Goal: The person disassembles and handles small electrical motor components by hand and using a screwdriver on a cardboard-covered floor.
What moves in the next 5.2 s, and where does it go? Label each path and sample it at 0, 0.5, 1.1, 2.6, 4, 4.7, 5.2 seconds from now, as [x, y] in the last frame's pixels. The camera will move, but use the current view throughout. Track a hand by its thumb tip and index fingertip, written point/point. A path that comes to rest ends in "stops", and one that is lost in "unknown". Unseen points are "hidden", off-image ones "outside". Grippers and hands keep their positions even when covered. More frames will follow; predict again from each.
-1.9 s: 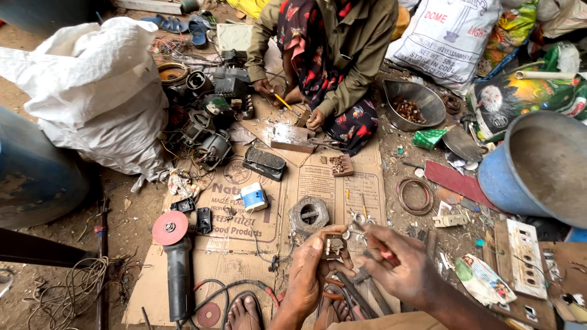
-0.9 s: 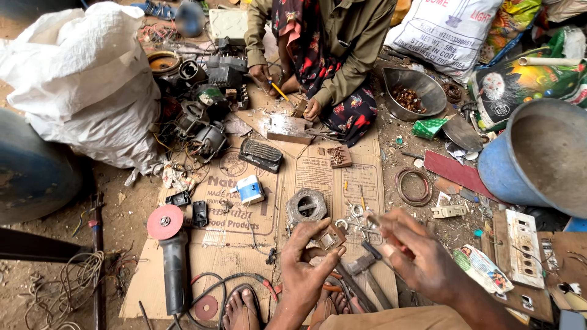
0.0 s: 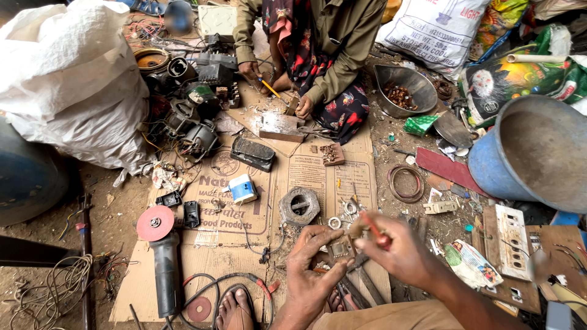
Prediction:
small copper-coil transformer: [341, 248] [306, 233] [309, 239] [336, 247] [341, 253] [335, 243] [309, 238]
red-handled screwdriver: [372, 226] [342, 249] [339, 249] [359, 245] [377, 243] [369, 242] [355, 220]
left hand: [348, 262]/[341, 233] [316, 246]/[306, 213] [316, 246]/[308, 216] [343, 263]/[321, 218] [347, 269]/[331, 221] [321, 239]/[341, 237] [312, 238]/[308, 223]
right hand: [358, 243]/[356, 235] [371, 271]/[357, 248] [370, 274]/[353, 246] [340, 267]/[342, 233] [350, 263]/[353, 242] [349, 267]/[350, 239] [349, 237]/[347, 215]

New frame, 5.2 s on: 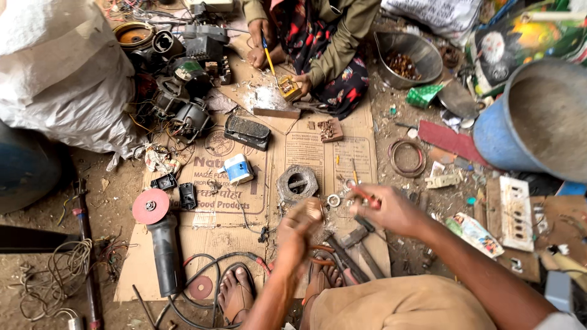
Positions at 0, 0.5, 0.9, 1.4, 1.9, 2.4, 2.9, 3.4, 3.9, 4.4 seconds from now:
small copper-coil transformer: [314, 213] [296, 195] [296, 194] [299, 196] [339, 211] [313, 203] [285, 203] [285, 196] [284, 195] [288, 197]
red-handled screwdriver: [361, 194] [339, 208] [338, 208] [340, 201] [374, 188] [345, 211] [344, 198] stops
hammer: [362, 250] hidden hidden hidden hidden hidden [361, 248] [313, 199] [306, 193] [313, 195]
left hand: [317, 213]/[313, 198] [301, 202]/[291, 183] [298, 203]/[290, 181] [304, 201]/[298, 187] [342, 227]/[335, 200] [313, 214]/[311, 199] [285, 206]/[283, 197] [285, 202]/[282, 192] [287, 196]/[282, 190] [289, 197]/[283, 192]
right hand: [355, 211]/[354, 188] [349, 227]/[339, 212] [338, 226]/[337, 213] [334, 221]/[337, 205] [350, 219]/[344, 204] [345, 215]/[346, 197] [363, 263]/[371, 252] [318, 217]/[318, 203] [312, 211]/[313, 196] [317, 209]/[316, 194]

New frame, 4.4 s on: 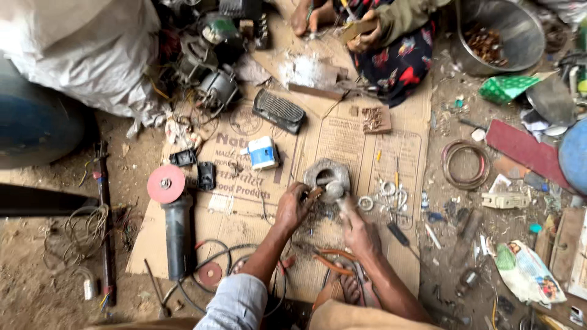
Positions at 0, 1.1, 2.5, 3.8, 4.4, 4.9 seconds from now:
small copper-coil transformer: [313, 194] [311, 200] [316, 195] [384, 275] [391, 265] [393, 258]
hammer: [341, 199] [341, 203] [376, 246] [387, 295] stops
left hand: [313, 195]/[307, 187] [308, 199]/[307, 193] [318, 202]/[318, 184] [395, 307]/[387, 250] [389, 299]/[382, 246] [390, 288]/[390, 252]
right hand: [344, 213]/[345, 195] [343, 215]/[347, 195] [374, 260]/[382, 245] [406, 298]/[398, 259] [408, 279]/[411, 241] [411, 265]/[401, 245]

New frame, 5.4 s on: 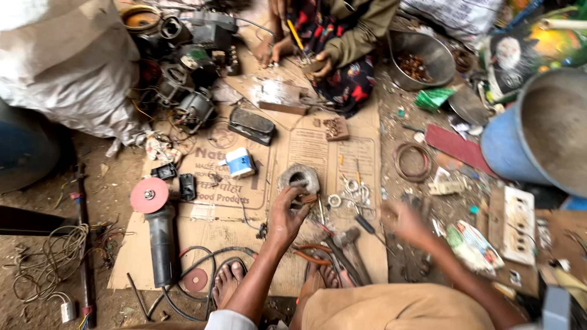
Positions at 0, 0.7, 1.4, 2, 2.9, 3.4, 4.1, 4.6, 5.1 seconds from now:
small copper-coil transformer: [305, 199] [287, 194] [283, 191] [287, 188] [284, 191] [286, 186] [286, 188] [311, 190] [339, 217]
hammer: [353, 251] [347, 225] [299, 185] [306, 181] [304, 192] [308, 181] [318, 196] [360, 257] [360, 257]
left hand: [308, 207]/[306, 191] [289, 198]/[284, 187] [290, 199]/[285, 186] [292, 194]/[286, 184] [291, 197]/[285, 186] [291, 195]/[285, 181] [290, 197]/[285, 186] [311, 200]/[308, 183] [345, 232]/[339, 212]
right hand: [378, 215]/[379, 207] [352, 243]/[355, 238] [311, 206]/[310, 187] [320, 202]/[320, 186] [314, 212]/[311, 196] [318, 203]/[320, 187] [322, 214]/[321, 199] [352, 254]/[355, 239] [380, 242]/[368, 197]

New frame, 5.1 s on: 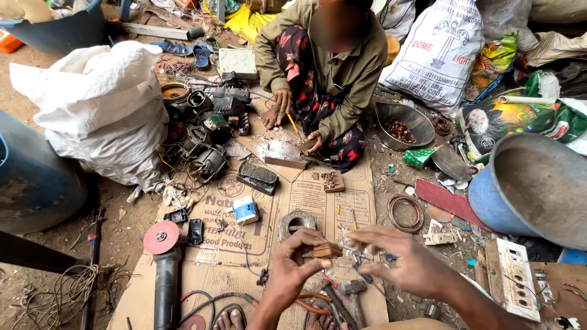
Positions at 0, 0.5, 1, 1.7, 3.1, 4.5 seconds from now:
small copper-coil transformer: [325, 250] [329, 263] [327, 267] [334, 271] [281, 252] [276, 241]
hammer: [354, 298] [354, 298] [354, 298] [354, 298] [354, 298] [294, 232]
left hand: [330, 264]/[325, 247] [331, 279]/[325, 252] [329, 280]/[323, 251] [334, 286]/[332, 265] [284, 259]/[283, 246] [275, 247]/[274, 232]
right hand: [359, 272]/[348, 234] [344, 276]/[338, 252] [343, 279]/[334, 258] [352, 275]/[344, 257] [346, 283]/[347, 276] [301, 257]/[301, 248]

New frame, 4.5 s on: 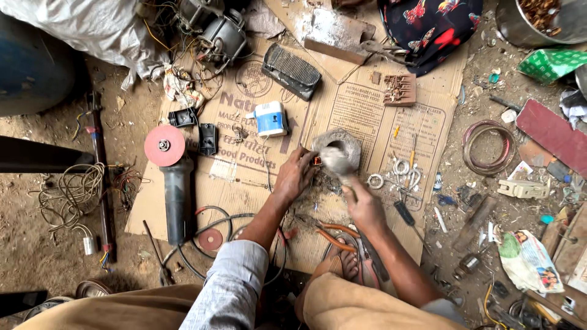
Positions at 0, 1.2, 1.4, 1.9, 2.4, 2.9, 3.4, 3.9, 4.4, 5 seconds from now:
small copper-coil transformer: [316, 161] [320, 164] [320, 167] [323, 166] [318, 171] [369, 222] [404, 329] outside outside outside
hammer: [342, 174] [367, 185] [346, 179] [355, 180] [385, 231] outside stops
black-handled screwdriver: [405, 215] [405, 215] [405, 215] [405, 215] [405, 215] [409, 230] [442, 328] [437, 323] [441, 329] [438, 309]
left hand: [314, 168]/[315, 150] [316, 171]/[322, 149] [317, 171]/[323, 154] [322, 172]/[323, 153] [327, 172]/[321, 157] [356, 227]/[375, 197] outside/[409, 294] outside outside/[403, 299] outside/[415, 324]
right hand: [345, 189]/[346, 175] [363, 198]/[371, 179] [349, 197]/[353, 177] [355, 195]/[361, 178] [385, 242]/[395, 230] [422, 252]/[424, 230] outside/[395, 301] outside outside outside/[431, 297]

